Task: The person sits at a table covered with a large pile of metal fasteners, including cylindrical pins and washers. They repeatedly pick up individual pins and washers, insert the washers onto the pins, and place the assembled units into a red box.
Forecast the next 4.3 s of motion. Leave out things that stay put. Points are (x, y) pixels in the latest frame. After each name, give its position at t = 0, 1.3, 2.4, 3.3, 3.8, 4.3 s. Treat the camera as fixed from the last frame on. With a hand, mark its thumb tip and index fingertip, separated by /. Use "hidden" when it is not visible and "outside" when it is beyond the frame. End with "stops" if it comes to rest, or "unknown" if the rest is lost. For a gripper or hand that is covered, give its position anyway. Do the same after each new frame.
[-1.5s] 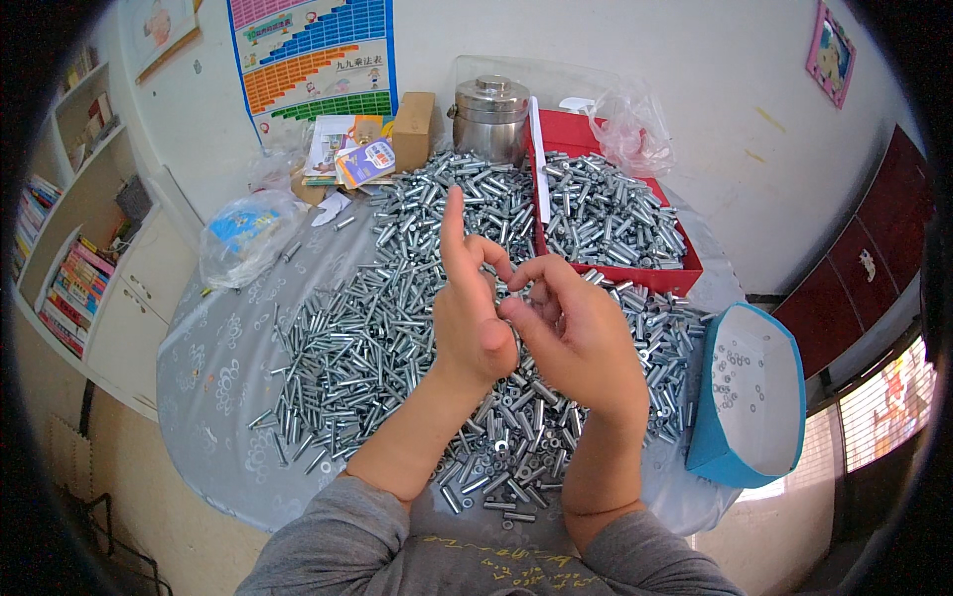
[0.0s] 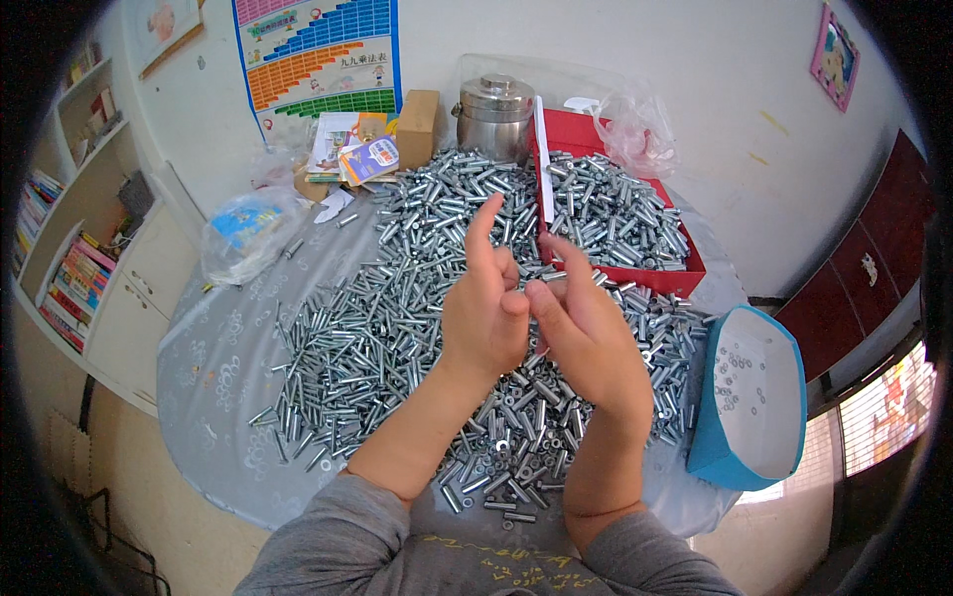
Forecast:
left hand: (516, 299)/(485, 204) (517, 267)/(487, 202) (490, 240)/(487, 210) (502, 238)/(484, 207) (513, 242)/(489, 210) (470, 224)/(428, 213)
right hand: (534, 305)/(538, 262) (533, 293)/(520, 284) (563, 263)/(579, 236) (571, 257)/(579, 249) (511, 291)/(512, 303) (629, 242)/(664, 221)

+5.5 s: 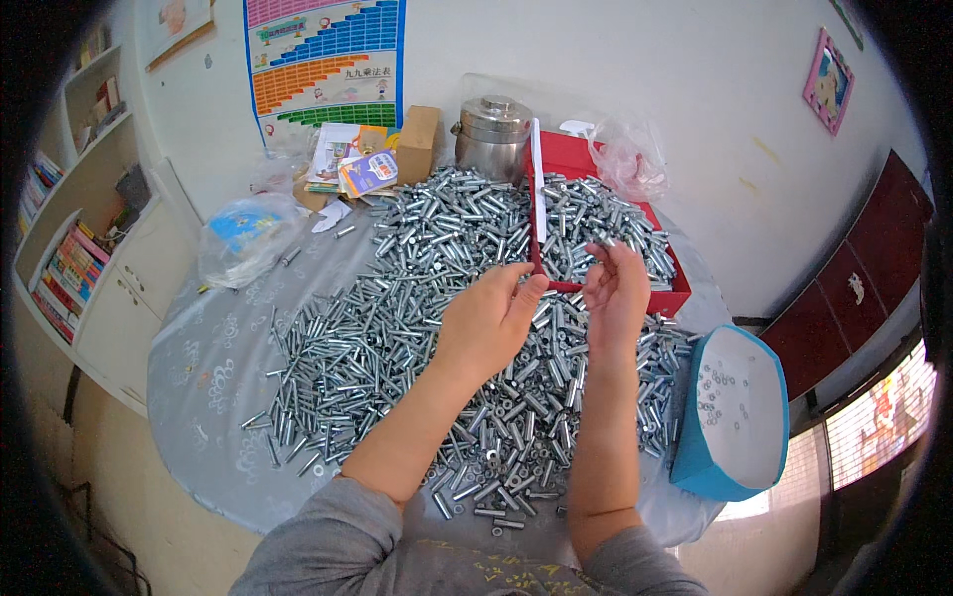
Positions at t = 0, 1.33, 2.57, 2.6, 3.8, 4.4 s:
left hand: (540, 279)/(525, 270) (555, 313)/(512, 294) (572, 328)/(520, 253) (572, 327)/(520, 253) (569, 320)/(520, 252) (572, 319)/(516, 252)
right hand: (617, 246)/(608, 242) (529, 284)/(531, 284) (554, 290)/(541, 284) (555, 291)/(541, 285) (554, 291)/(543, 265) (550, 290)/(537, 275)

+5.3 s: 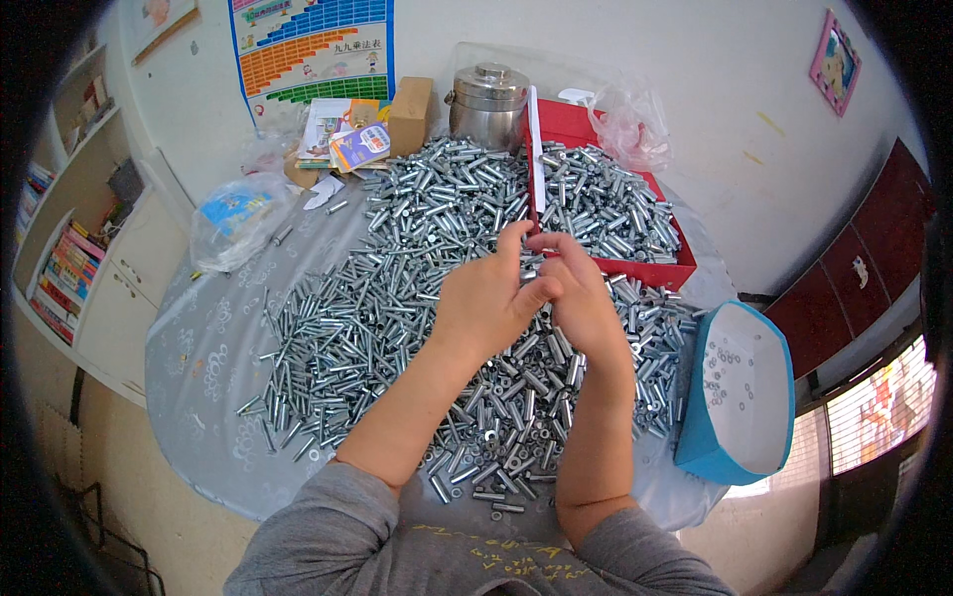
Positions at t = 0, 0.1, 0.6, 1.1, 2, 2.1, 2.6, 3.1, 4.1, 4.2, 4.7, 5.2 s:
left hand: (566, 284)/(518, 225) (572, 288)/(520, 228) (557, 274)/(513, 217) (566, 282)/(512, 222) (553, 273)/(520, 238) (554, 272)/(523, 242) (540, 257)/(510, 237) (552, 267)/(522, 241) (487, 229)/(441, 220) (492, 235)/(454, 225) (493, 224)/(469, 218) (499, 233)/(474, 228)
right hand: (547, 259)/(534, 251) (553, 247)/(543, 242) (533, 249)/(528, 261) (552, 251)/(547, 259) (531, 282)/(533, 297) (533, 284)/(532, 297) (535, 274)/(537, 268) (521, 284)/(518, 276) (596, 235)/(605, 219) (600, 212)/(605, 203) (629, 149)/(633, 146) (608, 231)/(614, 225)

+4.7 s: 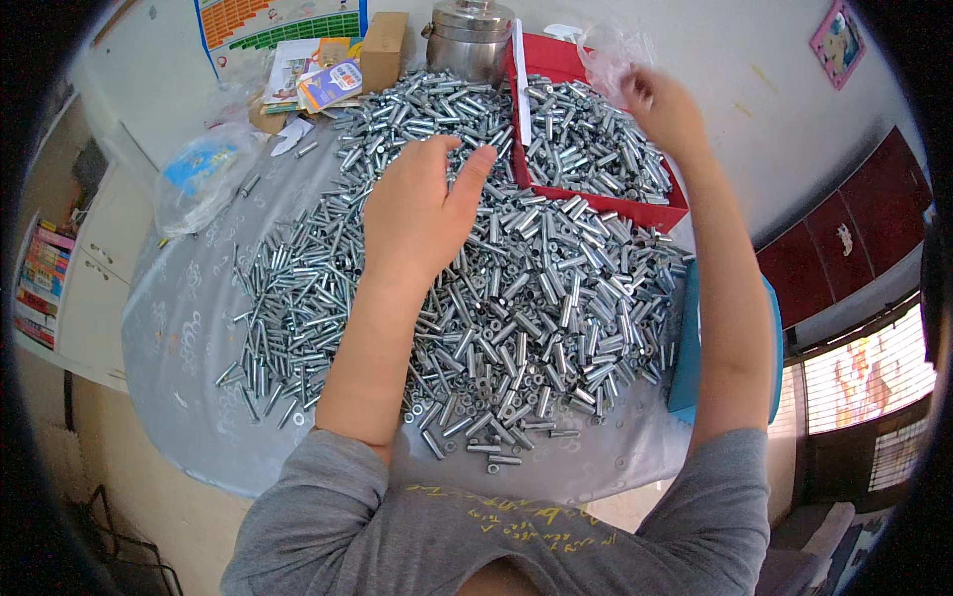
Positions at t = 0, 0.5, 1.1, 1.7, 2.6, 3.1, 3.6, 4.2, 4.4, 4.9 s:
silver sleeve anchor bolt with nut: hidden hidden hidden hidden (502, 183) (494, 185) (454, 197) (359, 226) (316, 242) (405, 241)
silver sleeve anchor bolt with nut: hidden hidden hidden hidden (531, 208) (659, 196) (673, 197) (690, 199) (685, 226) (661, 208)
left hand: (481, 154)/(452, 149) (487, 163)/(458, 159) (494, 166)/(464, 159) (510, 174)/(479, 166) (453, 166)/(543, 199) (432, 176)/(501, 202) (329, 177)/(470, 197) (233, 226)/(391, 214) (93, 325)/(351, 201) (257, 244)/(431, 229)
right hand: (625, 84)/(629, 82) (596, 168)/(601, 163) (588, 180)/(593, 177) (644, 141)/(634, 158) (543, 187)/(518, 186) (649, 185)/(641, 151) (641, 205)/(598, 200) (695, 201)/(680, 186) (704, 205)/(684, 188) (681, 190)/(648, 194)

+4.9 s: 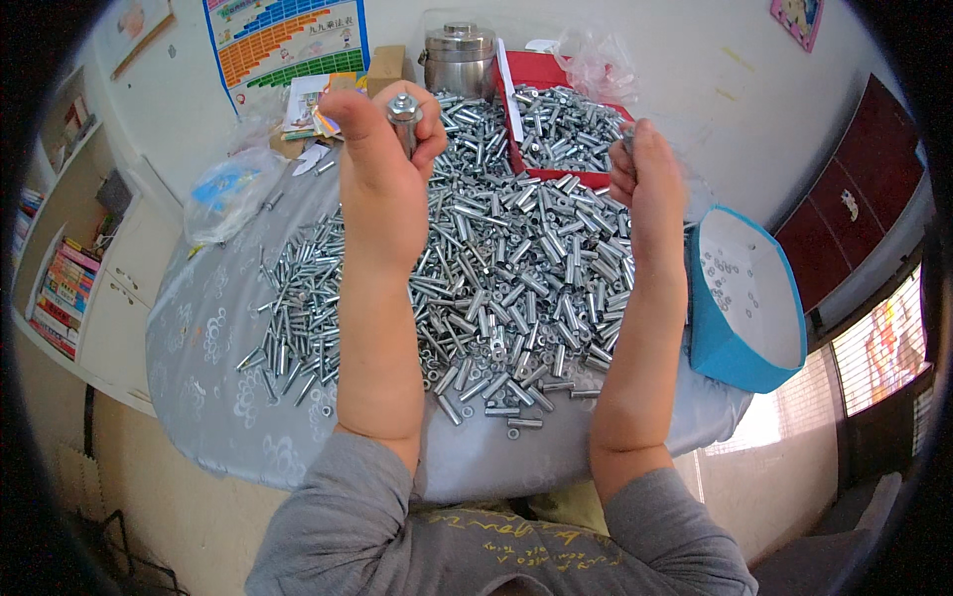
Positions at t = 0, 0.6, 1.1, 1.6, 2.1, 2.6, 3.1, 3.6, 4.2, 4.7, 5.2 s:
silver sleeve anchor bolt with nut: (405, 122) (453, 116) (457, 73) (458, 116) (456, 105) (455, 103) (472, 101) (490, 103) (495, 100) stops
silver sleeve anchor bolt with nut: (628, 143) (589, 116) (572, 124) (556, 132) hidden hidden hidden hidden hidden (571, 138) (583, 137)
left hand: (316, 87)/(427, 140) (403, 82)/(450, 152) (382, 26)/(465, 100) (387, 59)/(465, 140) (387, 49)/(472, 130) (390, 52)/(463, 128) (408, 55)/(475, 129) (433, 58)/(489, 129) (435, 55)/(495, 128) (438, 53)/(501, 131) (440, 47)/(496, 132)
right hand: (640, 122)/(615, 134) (597, 102)/(577, 118) (554, 125)/(552, 133) (562, 120)/(548, 139) (537, 129)/(547, 137) (554, 125)/(547, 146) (553, 118)/(537, 149) (558, 123)/(548, 152) (564, 122)/(553, 146) (552, 124)/(553, 135) (558, 124)/(575, 128)

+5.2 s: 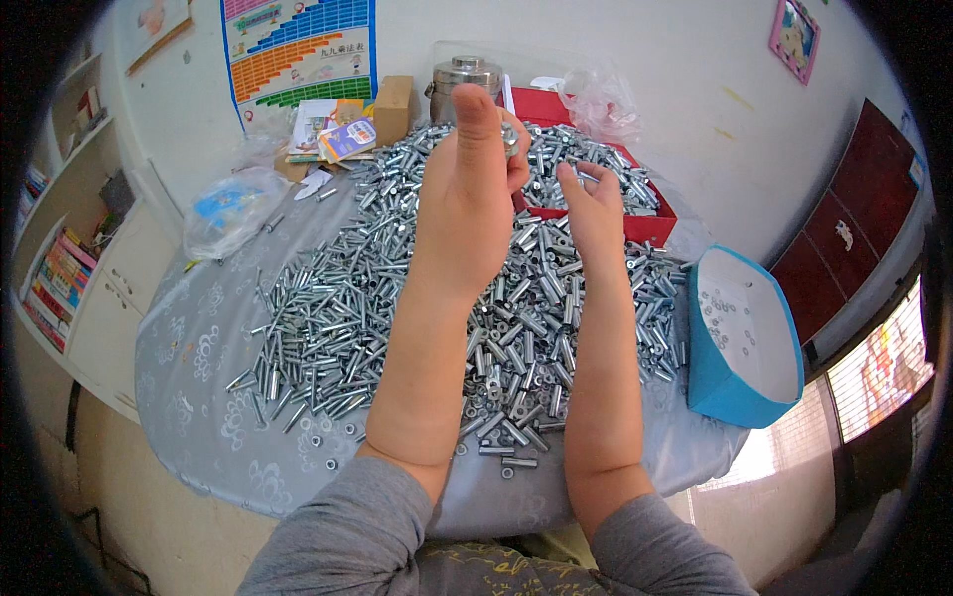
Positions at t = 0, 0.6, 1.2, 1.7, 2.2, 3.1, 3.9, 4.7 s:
silver sleeve anchor bolt with nut: (587, 177) (566, 189) (568, 181) (552, 187) hidden hidden hidden hidden
right hand: (563, 163)/(578, 167) (567, 187)/(555, 173) (563, 188)/(548, 171) (548, 188)/(533, 179) (544, 190)/(556, 160) (580, 146)/(561, 127) (587, 181)/(573, 178) (582, 166)/(567, 171)

